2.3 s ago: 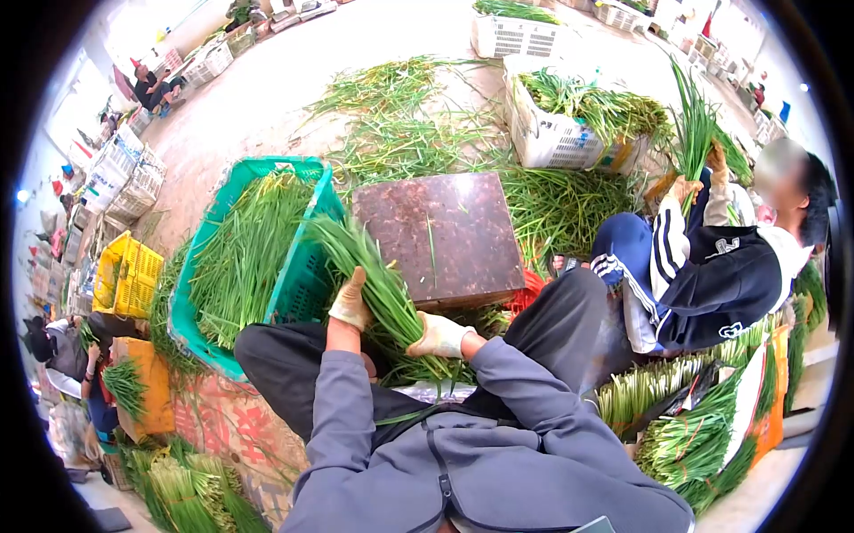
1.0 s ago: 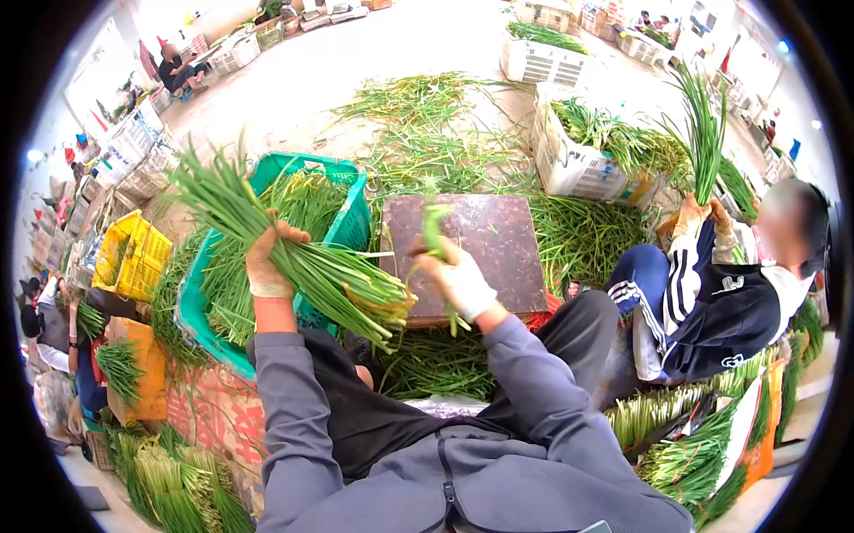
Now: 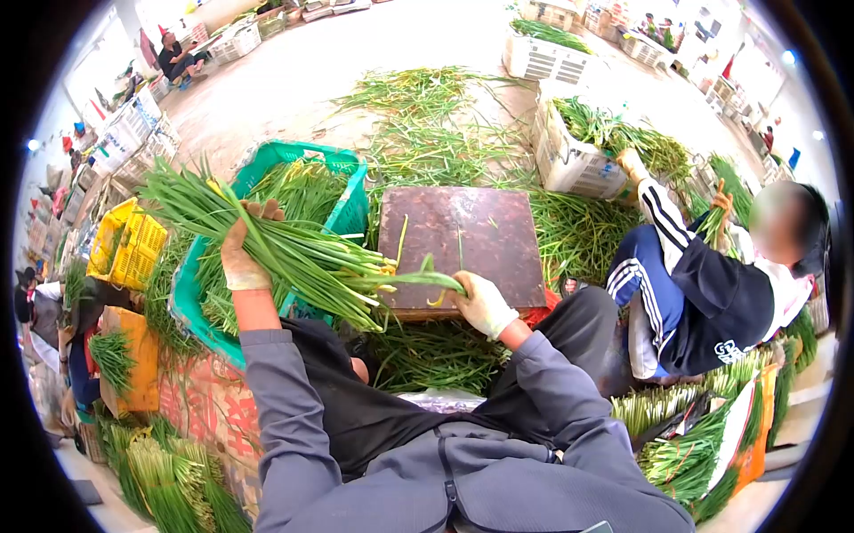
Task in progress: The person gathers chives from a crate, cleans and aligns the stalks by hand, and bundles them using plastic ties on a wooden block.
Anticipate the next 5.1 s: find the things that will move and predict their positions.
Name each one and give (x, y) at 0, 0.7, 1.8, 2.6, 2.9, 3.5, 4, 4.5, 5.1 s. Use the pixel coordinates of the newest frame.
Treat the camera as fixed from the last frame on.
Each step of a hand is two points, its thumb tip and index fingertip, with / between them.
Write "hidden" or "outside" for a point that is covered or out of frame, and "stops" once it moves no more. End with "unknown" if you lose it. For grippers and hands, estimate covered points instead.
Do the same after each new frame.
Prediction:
bunch of green chives: (271, 247) (271, 244) (271, 244) (263, 227) (254, 240) (249, 247) (259, 243) (266, 239) (261, 244)
left hand: (245, 215)/(250, 204) (234, 216)/(234, 208) (224, 218)/(227, 207) (269, 220)/(264, 203) (243, 225)/(238, 211) (215, 230)/(213, 220) (221, 228)/(222, 217) (231, 220)/(230, 210) (219, 222)/(221, 216)
right hand: (448, 293)/(449, 288) (463, 273)/(460, 272) (406, 278)/(402, 283) (381, 263)/(384, 265) (427, 265)/(432, 271) (391, 219)/(405, 213) (393, 239)/(388, 237) (393, 251)/(392, 250) (408, 256)/(406, 256)

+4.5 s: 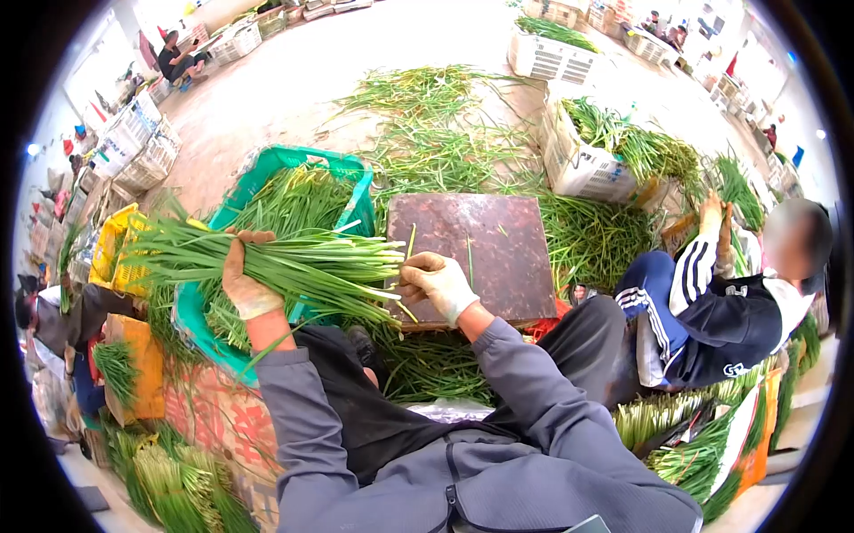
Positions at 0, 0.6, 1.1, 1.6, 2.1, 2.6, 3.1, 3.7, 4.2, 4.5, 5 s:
bunch of green chives: (270, 261) (265, 265) (267, 262) (266, 265) (263, 268) (257, 270) (263, 267) (268, 267) (279, 268) (291, 273) (286, 275)
left hand: (232, 243)/(230, 231) (219, 244)/(220, 237) (213, 247)/(219, 242) (210, 248)/(219, 244) (217, 245)/(222, 240) (221, 247)/(223, 242) (226, 242)/(229, 239) (242, 240)/(241, 237) (240, 241)/(243, 235) (256, 236)/(261, 226) (232, 244)/(239, 231)
right hand: (404, 270)/(402, 269) (418, 273)/(416, 272) (401, 284)/(393, 281) (407, 296)/(400, 300) (431, 297)/(429, 294) (416, 304)/(419, 305) (392, 319)/(388, 309) (392, 309)/(392, 302) (436, 317)/(437, 303) (402, 290)/(398, 274) (438, 309)/(444, 291)

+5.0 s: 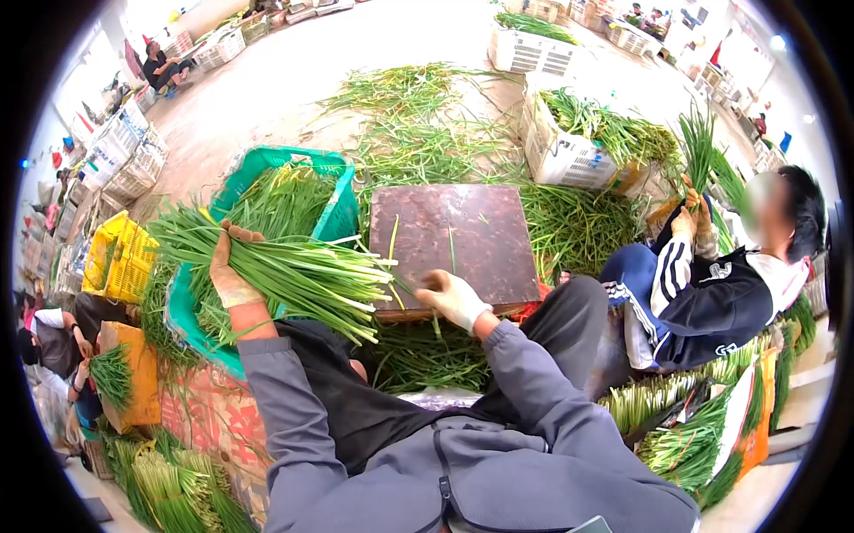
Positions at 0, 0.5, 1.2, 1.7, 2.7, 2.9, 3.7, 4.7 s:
bunch of green chives: (271, 264) (265, 269) (263, 275) (261, 273) (263, 276) (302, 265) (417, 249) (376, 271)
left hand: (219, 235)/(226, 223) (214, 244)/(218, 231) (217, 250)/(222, 229) (222, 250)/(227, 228) (223, 256)/(226, 231) (282, 227)/(290, 210) (393, 202)/(401, 201) (410, 322)/(420, 301)
right hand: (419, 293)/(425, 277) (433, 320)/(429, 306) (413, 255)/(410, 252) (402, 259)/(402, 252) (435, 276)/(443, 253) (363, 304)/(366, 239) (410, 308)/(403, 292) (407, 330)/(414, 282)

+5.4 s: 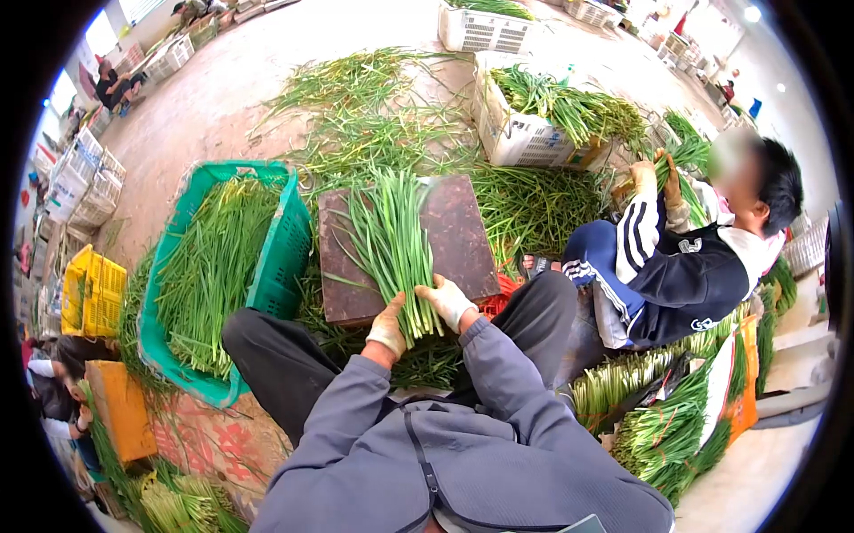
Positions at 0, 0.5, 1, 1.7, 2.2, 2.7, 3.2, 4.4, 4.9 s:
bunch of green chives: (398, 251) (388, 253) (380, 253) (383, 258) (375, 257) (380, 259) (387, 258) (380, 248) (382, 257)
left hand: (401, 295)/(414, 292) (369, 294)/(381, 291) (389, 305)/(381, 295) (380, 314)/(367, 303) (364, 312)/(367, 312) (388, 309)/(380, 305) (384, 310)/(379, 304) (417, 290)/(364, 267) (364, 279)/(333, 280)
right hand: (417, 290)/(419, 281) (432, 280)/(435, 268) (402, 314)/(409, 308) (418, 315)/(417, 304) (380, 326)/(384, 315) (383, 351)/(384, 342) (434, 240)/(427, 238) (431, 384)/(427, 380) (423, 279)/(436, 275)

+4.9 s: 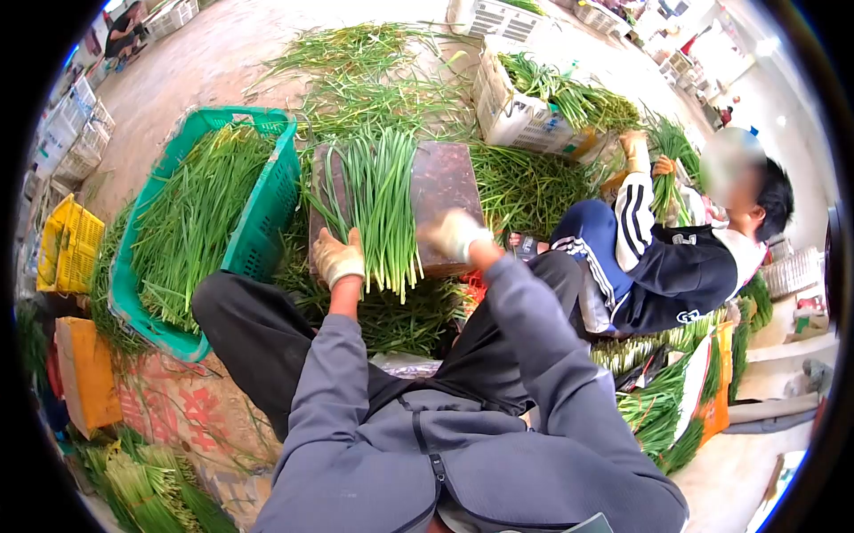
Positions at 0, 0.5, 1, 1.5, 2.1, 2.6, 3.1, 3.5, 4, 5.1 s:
bunch of green chives: (378, 209) (379, 201) (381, 199) (380, 196) (381, 209) (380, 208) (379, 204) (379, 208) (371, 219) (406, 240)
left hand: (356, 229)/(323, 229) (407, 249)/(349, 230) (403, 254)/(354, 230) (407, 242)/(355, 220) (352, 237)/(324, 238) (390, 250)/(344, 234) (401, 256)/(349, 227) (361, 242)/(319, 239) (395, 258)/(389, 259) (421, 306)/(407, 281)
right hand: (420, 231)/(432, 231) (397, 280)/(407, 278) (412, 219)/(416, 220) (459, 250)/(456, 250) (422, 250)/(431, 247) (394, 287)/(410, 279) (399, 348)/(398, 346) (402, 247)/(424, 234) (380, 289)/(385, 262) (388, 283)/(397, 271)

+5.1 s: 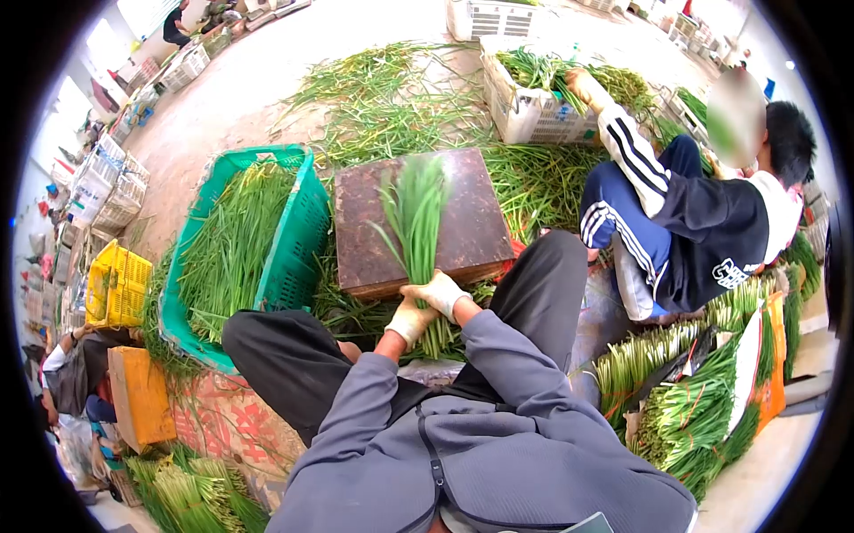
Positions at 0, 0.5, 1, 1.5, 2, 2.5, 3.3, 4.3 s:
bunch of green chives: (420, 247) (347, 151) (309, 180) (286, 238) (295, 233) (294, 244) (278, 234) (375, 196)
red plastic tie: hidden hidden hidden hidden hidden hidden (513, 150) (453, 206)
left hand: (442, 308)/(429, 286) (418, 231)/(394, 189) (379, 209)/(373, 203) (303, 227)/(300, 220) (318, 226)/(313, 219) (314, 238)/(310, 230) (310, 234)/(295, 224) (398, 214)/(392, 209)
right hand: (405, 289)/(416, 277) (370, 236)/(378, 197) (373, 248)/(369, 228) (561, 296)/(561, 299) (545, 336)/(545, 341) (530, 341)/(532, 350) (472, 155)/(472, 161) (432, 217)/(438, 209)

